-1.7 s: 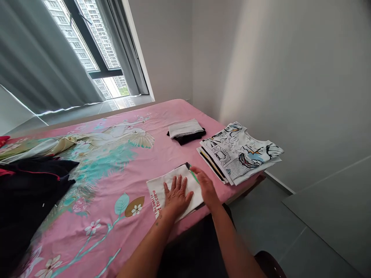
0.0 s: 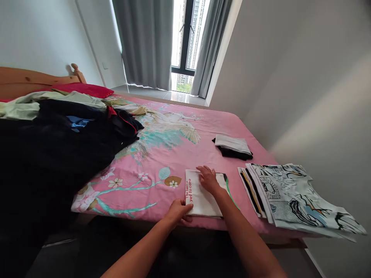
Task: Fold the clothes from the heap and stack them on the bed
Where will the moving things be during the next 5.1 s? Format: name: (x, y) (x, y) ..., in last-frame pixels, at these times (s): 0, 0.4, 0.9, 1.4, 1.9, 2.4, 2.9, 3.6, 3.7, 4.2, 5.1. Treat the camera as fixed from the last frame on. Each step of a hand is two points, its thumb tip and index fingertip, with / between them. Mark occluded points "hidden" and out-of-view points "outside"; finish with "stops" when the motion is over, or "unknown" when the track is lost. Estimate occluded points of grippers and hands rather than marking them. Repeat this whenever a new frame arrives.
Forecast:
white T-shirt with green collar and print: (205, 194) (204, 197) (191, 136) (179, 174) (178, 198) (178, 191) (178, 194) (178, 194) (179, 194) (179, 193) (181, 173)
left hand: (196, 203)/(192, 205) (192, 210)/(192, 207) (170, 141)/(174, 138) (159, 192)/(165, 188) (149, 223)/(160, 221) (172, 206)/(175, 193) (169, 189)/(172, 183) (163, 180)/(162, 174) (162, 178)/(160, 175) (170, 174)/(169, 172) (171, 182)/(172, 174)
right hand: (202, 177)/(197, 169) (194, 179)/(189, 176) (207, 134)/(206, 132) (201, 189)/(196, 185) (206, 216)/(200, 211) (184, 204)/(183, 191) (184, 189)/(183, 182) (192, 179)/(193, 171) (195, 178)/(198, 171) (191, 175)/(191, 174) (191, 184)/(193, 176)

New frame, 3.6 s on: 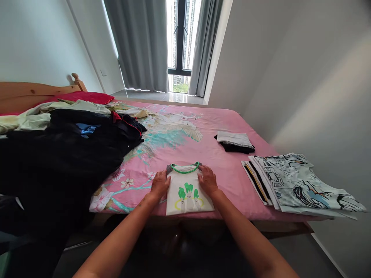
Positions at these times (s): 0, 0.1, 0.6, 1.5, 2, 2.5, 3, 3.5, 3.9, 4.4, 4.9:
white T-shirt with green collar and print: (187, 189) (188, 189) (188, 188) (188, 169) (186, 170) (188, 170) (188, 170) (187, 169) (185, 170) stops
left hand: (171, 177)/(170, 171) (170, 175)/(168, 173) (178, 171)/(177, 169) (179, 178)/(179, 171) (178, 172)/(171, 164) (176, 181)/(175, 171) (186, 182)/(186, 172) (177, 174)/(179, 166) (182, 169)/(176, 161) (182, 165)/(177, 158) (180, 164)/(173, 157)
right hand: (199, 174)/(199, 167) (202, 173)/(204, 167) (198, 170)/(197, 170) (198, 178)/(200, 171) (194, 170)/(201, 163) (200, 177)/(203, 169) (190, 183)/(193, 173) (197, 174)/(196, 167) (190, 168)/(196, 161) (191, 164)/(195, 159) (194, 162)/(200, 156)

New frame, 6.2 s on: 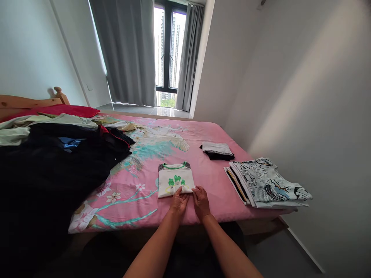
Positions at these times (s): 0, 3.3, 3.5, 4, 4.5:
white T-shirt with green collar and print: (176, 179) hidden (265, 175) stops
left hand: (182, 187)/(182, 186) (197, 179)/(194, 173) stops

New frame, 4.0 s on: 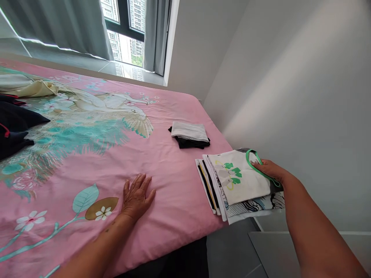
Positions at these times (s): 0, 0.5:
right hand: (250, 164)/(250, 166) (252, 162)/(255, 159)

